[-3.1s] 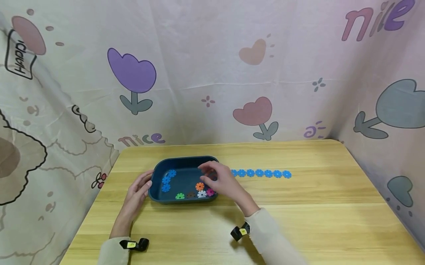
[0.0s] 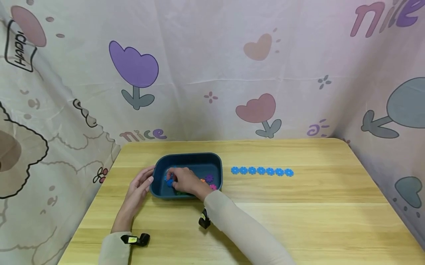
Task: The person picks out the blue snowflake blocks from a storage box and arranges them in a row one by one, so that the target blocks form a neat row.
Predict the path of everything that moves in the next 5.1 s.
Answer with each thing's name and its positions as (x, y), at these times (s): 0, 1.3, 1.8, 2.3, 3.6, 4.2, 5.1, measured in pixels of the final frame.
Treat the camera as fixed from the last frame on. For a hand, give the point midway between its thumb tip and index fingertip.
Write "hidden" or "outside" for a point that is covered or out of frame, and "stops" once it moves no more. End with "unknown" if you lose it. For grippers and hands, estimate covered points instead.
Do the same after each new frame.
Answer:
blue snowflake block: (170, 183) (190, 170) (202, 168) (218, 168) (279, 166) (299, 167) (299, 173)
right hand: (164, 183) (184, 170) (196, 170) (213, 171) (277, 168) (297, 169) (296, 173)

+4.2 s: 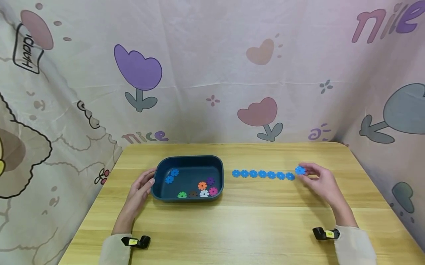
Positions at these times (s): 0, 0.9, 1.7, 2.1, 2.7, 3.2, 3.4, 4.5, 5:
right hand: (298, 173) (298, 177) (298, 177) (301, 173) (286, 170) (261, 173) (250, 173) (192, 173) (173, 173)

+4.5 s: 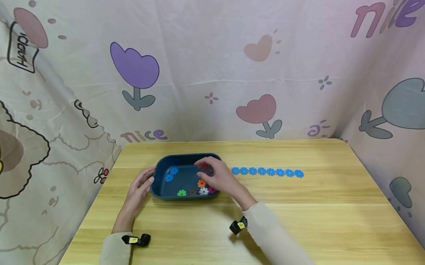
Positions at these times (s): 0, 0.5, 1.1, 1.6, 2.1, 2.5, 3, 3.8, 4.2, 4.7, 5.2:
blue snowflake block: (169, 177) (169, 177) (169, 177) (168, 180) (168, 181) (168, 181) (170, 177) (180, 174) (188, 171) (198, 171) (212, 172)
right hand: (191, 171) (172, 171) (163, 175) (162, 178) (161, 181) (163, 181) (165, 177) (174, 172) (182, 171) (191, 173) (207, 174)

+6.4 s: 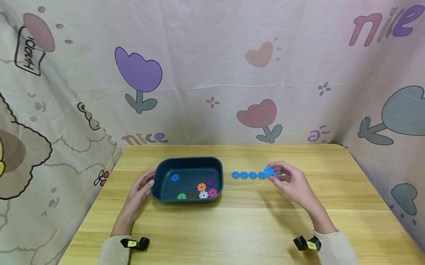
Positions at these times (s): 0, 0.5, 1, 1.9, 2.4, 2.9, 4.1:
blue snowflake block: (270, 172) (289, 168) (303, 170) (311, 179) (309, 179) (308, 178) hidden
right hand: (266, 174) (286, 170) (301, 171) (308, 180) (307, 180) (306, 179) (283, 173)

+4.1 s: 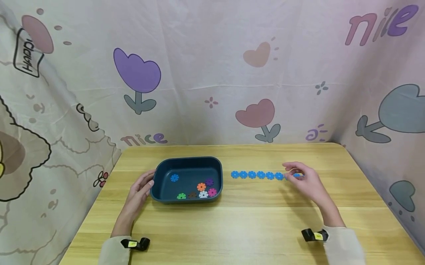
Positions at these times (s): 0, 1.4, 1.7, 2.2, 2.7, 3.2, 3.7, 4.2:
right hand: (281, 172) (208, 178) (197, 175) (180, 173) (171, 173) (169, 176) (168, 181) (170, 182)

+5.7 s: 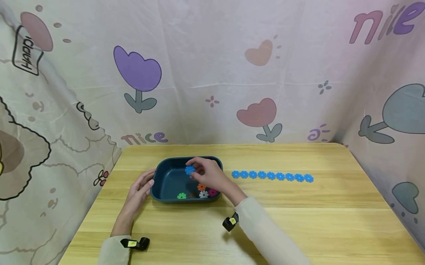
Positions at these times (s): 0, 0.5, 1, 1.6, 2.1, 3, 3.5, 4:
blue snowflake block: (190, 170) (203, 172) (217, 174) (240, 177) (259, 178) (300, 171) (316, 174) (320, 178)
right hand: (184, 171) (197, 174) (213, 176) (236, 180) (255, 181) (298, 172) (314, 175) (318, 179)

